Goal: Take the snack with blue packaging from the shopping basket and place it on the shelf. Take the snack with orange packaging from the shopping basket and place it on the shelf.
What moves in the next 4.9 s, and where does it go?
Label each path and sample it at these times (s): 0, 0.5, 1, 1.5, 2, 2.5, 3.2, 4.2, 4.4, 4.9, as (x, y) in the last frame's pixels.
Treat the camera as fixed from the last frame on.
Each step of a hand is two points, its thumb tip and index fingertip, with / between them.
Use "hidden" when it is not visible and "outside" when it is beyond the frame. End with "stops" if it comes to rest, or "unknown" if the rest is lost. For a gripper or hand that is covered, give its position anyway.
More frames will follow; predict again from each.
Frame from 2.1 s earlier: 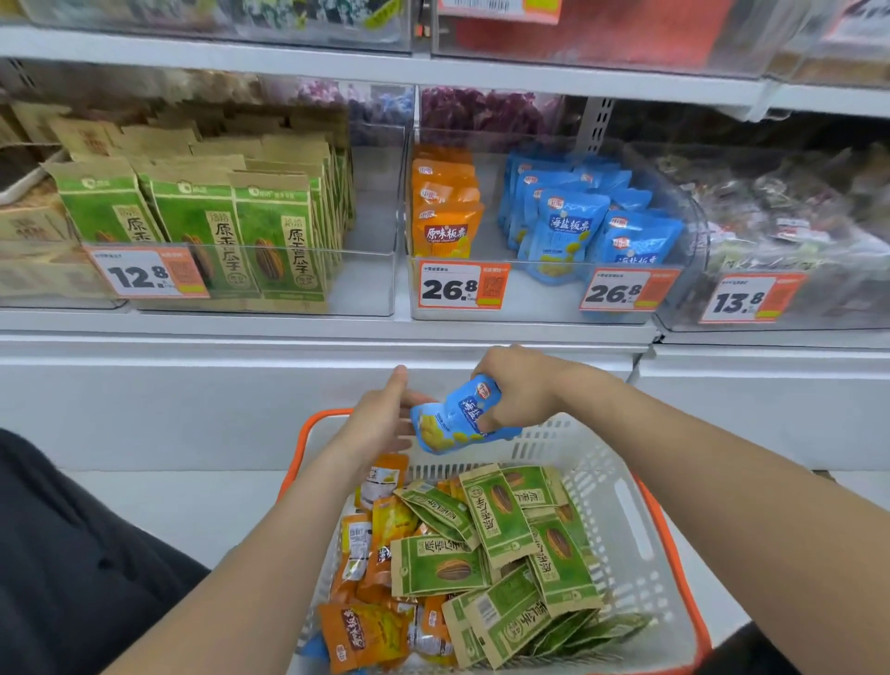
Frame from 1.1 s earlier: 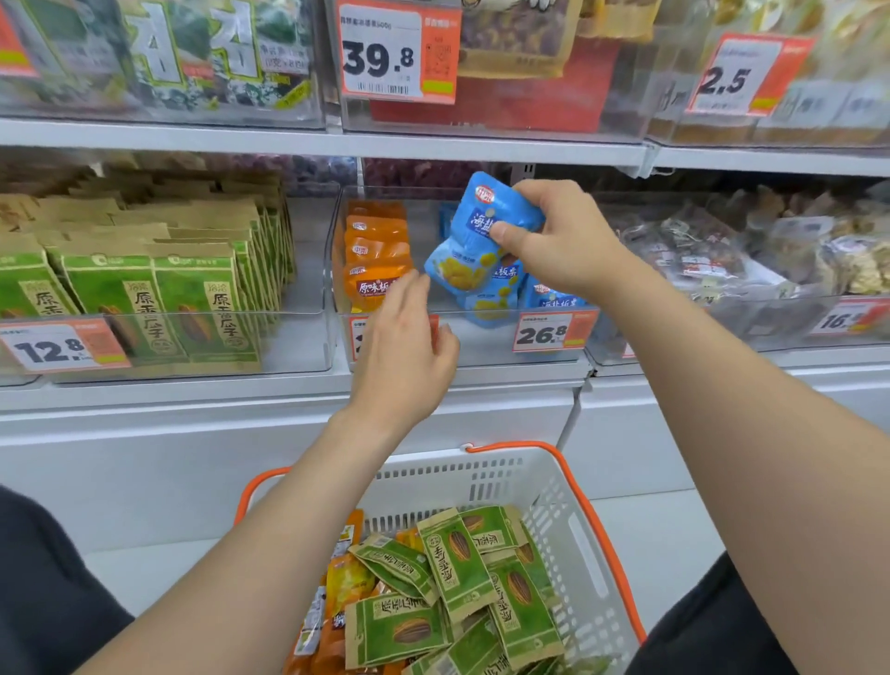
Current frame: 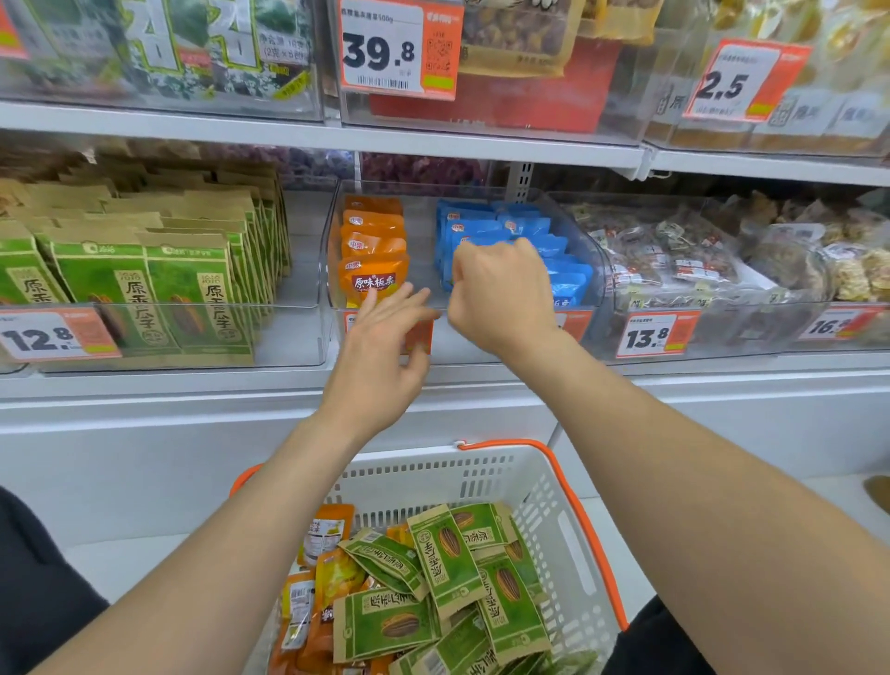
orange snack pouch: outside outside outside (328, 652) (365, 430) (375, 235) (373, 282) stops
left hand: (414, 346)/(438, 313) (334, 531)/(344, 532) outside/(313, 667) (345, 601)/(313, 618) (337, 390)/(358, 423) (341, 379)/(339, 307) (338, 393)/(339, 309) (316, 651)/(307, 653) outside (304, 665)/(321, 659)
right hand: (475, 290)/(474, 287) (412, 520)/(416, 520) (377, 606)/(371, 615) (390, 581)/(391, 580) (364, 446)/(375, 437) (385, 241)/(392, 233) (382, 294)/(407, 287) (381, 607)/(389, 611) (377, 624)/(385, 630) (395, 603)/(387, 607)

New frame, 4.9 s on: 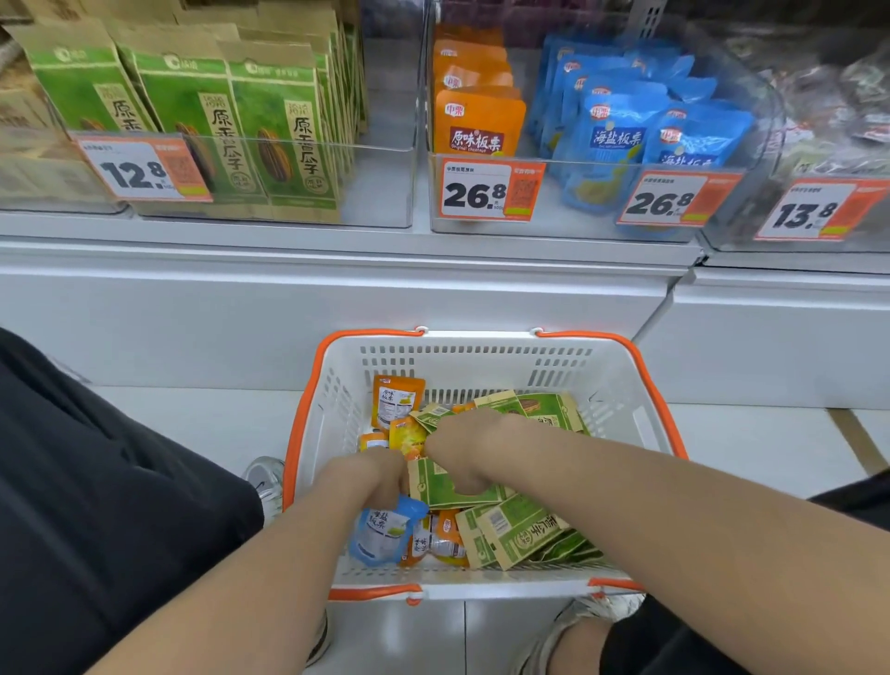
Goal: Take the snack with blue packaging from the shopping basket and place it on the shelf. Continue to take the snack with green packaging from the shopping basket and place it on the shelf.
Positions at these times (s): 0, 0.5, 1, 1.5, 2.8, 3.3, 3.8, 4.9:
blue snack pouch: (385, 532) (462, 373) (569, 72) (609, 116) (634, 158) stops
green sunflower seed packet: (448, 486) (448, 486) (448, 486) (448, 486) (448, 486) (448, 486) (461, 449) outside
left hand: (385, 500)/(399, 499) (449, 362)/(451, 374) (488, 209)/(502, 154) (552, 215)/(572, 157) (445, 359)/(460, 362) (435, 466)/(434, 439) (438, 430)/(431, 424) (323, 59)/outside
right hand: (472, 461)/(465, 464) (451, 398)/(458, 375) (550, 116)/(566, 73) (589, 131)/(610, 95) (531, 374)/(534, 375) (513, 421)/(488, 412) (498, 404)/(480, 396) outside

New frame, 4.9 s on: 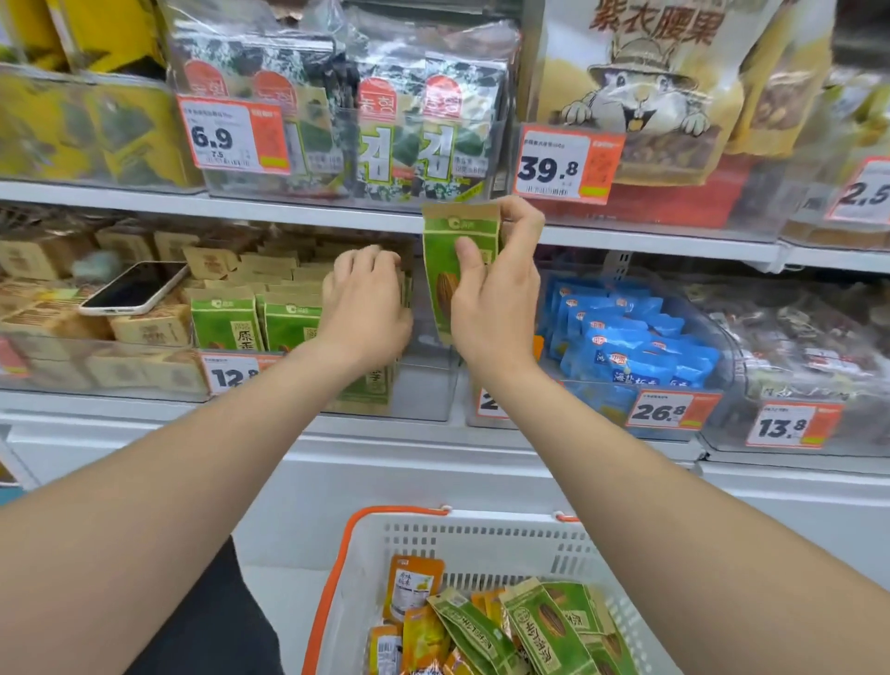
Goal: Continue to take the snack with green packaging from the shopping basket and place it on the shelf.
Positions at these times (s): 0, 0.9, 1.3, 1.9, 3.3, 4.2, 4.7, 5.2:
green sunflower seed packet: (458, 264) (420, 307) hidden hidden (431, 287) stops
green sunflower seed packet: (473, 630) (473, 630) (473, 630) (473, 630) (473, 630) (456, 600) (428, 535) (436, 417)
left hand: (399, 312)/(391, 263) (402, 334)/(378, 281) (405, 308)/(373, 289) (409, 314)/(376, 288) (441, 521)/(449, 519) (406, 551)/(445, 540) (457, 486)/(441, 507) (445, 340)/(438, 369)
right hand: (472, 246)/(495, 212) (458, 307)/(447, 278) unknown

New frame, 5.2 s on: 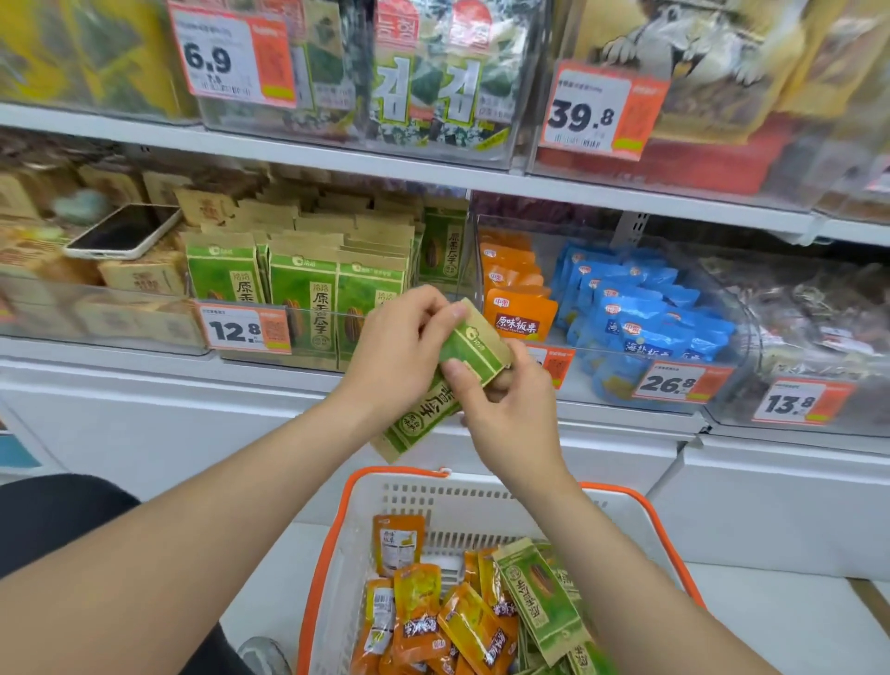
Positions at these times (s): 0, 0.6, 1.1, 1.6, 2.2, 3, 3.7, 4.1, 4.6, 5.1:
green sunflower seed packet: (442, 380) (438, 270) (438, 262) (441, 247) (445, 228) (442, 252) stops
green sunflower seed packet: (540, 600) (540, 600) (540, 600) (540, 600) (540, 600) (540, 600) (519, 587) (507, 568) (472, 483) (471, 450)
left hand: (461, 299)/(453, 329) (414, 305)/(385, 236) (424, 292)/(382, 244) (425, 300)/(385, 245) (421, 303)/(388, 244) (455, 348)/(437, 311) (502, 540)/(495, 521) (490, 534)/(495, 517) (473, 540)/(464, 472) (488, 408)/(481, 412)
right hand: (450, 364)/(468, 360) (451, 262)/(454, 240) (454, 225)/(451, 208) (452, 212)/(451, 202) (436, 289)/(430, 234) (497, 328)/(485, 320) (564, 624)/(515, 591) (516, 599)/(511, 591) (495, 468)/(468, 491) (524, 403)/(515, 423)

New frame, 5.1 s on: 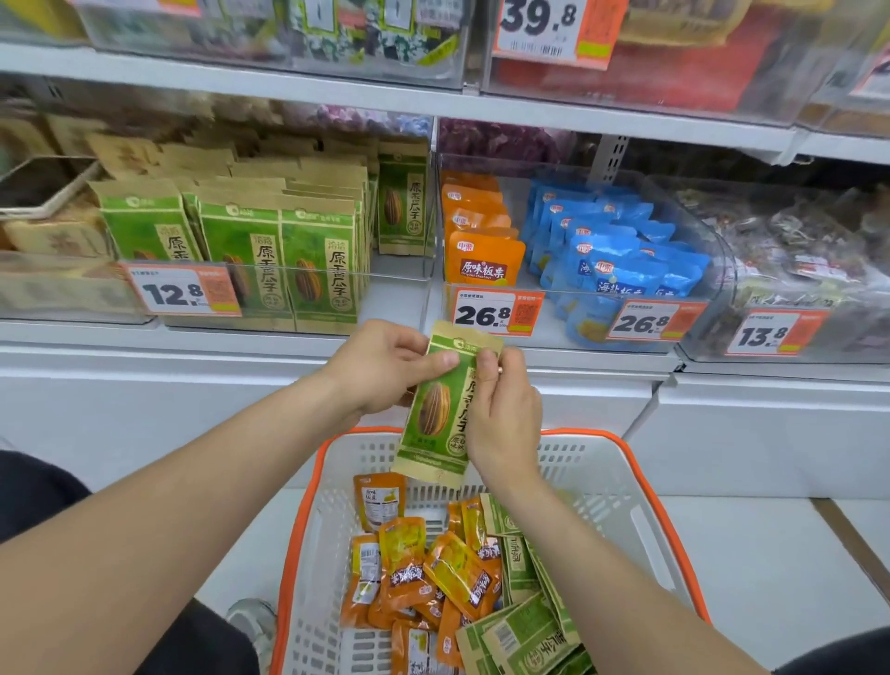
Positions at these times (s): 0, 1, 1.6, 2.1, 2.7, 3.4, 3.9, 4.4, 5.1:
green sunflower seed packet: (445, 405) (393, 219) (395, 212) (401, 171) (398, 167) (404, 211) stops
green sunflower seed packet: (561, 564) (561, 564) (561, 564) (561, 564) (561, 564) (561, 564) (577, 615) (485, 490) (417, 406)
left hand: (454, 359)/(448, 364) (363, 240)/(320, 152) (383, 259)/(328, 180) (377, 258)/(326, 184) (380, 260)/(343, 188) (498, 403)/(493, 402) (511, 474)/(507, 466) (482, 551)/(469, 490) (448, 322)/(419, 340)
right hand: (491, 352)/(484, 373) (391, 216)/(392, 182) (416, 169)/(412, 150) (411, 243)/(399, 205) (403, 251)/(397, 205) (498, 416)/(498, 427) (547, 608)/(538, 555) (488, 461)/(467, 491) (454, 362)/(462, 349)

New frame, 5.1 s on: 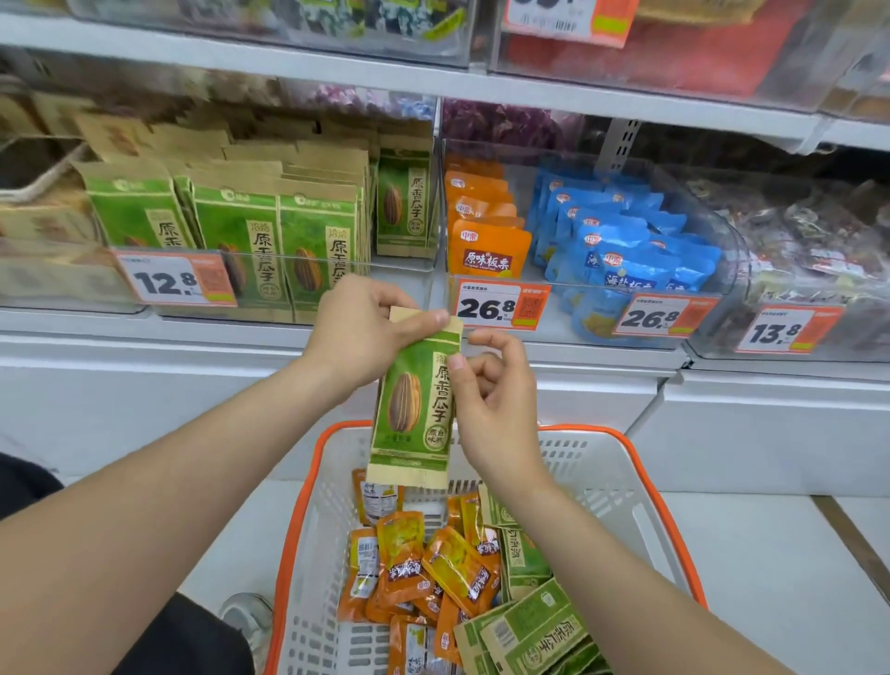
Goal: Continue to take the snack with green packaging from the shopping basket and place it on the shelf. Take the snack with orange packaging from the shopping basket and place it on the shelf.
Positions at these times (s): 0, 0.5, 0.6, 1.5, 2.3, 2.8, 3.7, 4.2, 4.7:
green sunflower seed packet: (417, 401) (446, 205) (442, 154) (397, 210) (405, 168) (403, 201) stops
orange snack pouch: (460, 569) (460, 569) (460, 569) (460, 569) (460, 569) (460, 569) (438, 557) (434, 559) (482, 379)
left hand: (450, 314)/(420, 333) (342, 164)/(367, 147) (336, 190)/(346, 139) (368, 242)/(325, 163) (365, 234)/(317, 150) (363, 267)/(387, 232) (411, 460)/(430, 458) (385, 480)/(403, 464) (474, 384)/(468, 367)
right hand: (456, 356)/(464, 342) (452, 193)/(492, 164) (449, 152)/(488, 133) (419, 185)/(400, 172) (409, 243)/(398, 212) (447, 299)/(441, 280) (454, 596)/(457, 521) (461, 570)/(459, 551) (491, 369)/(502, 347)

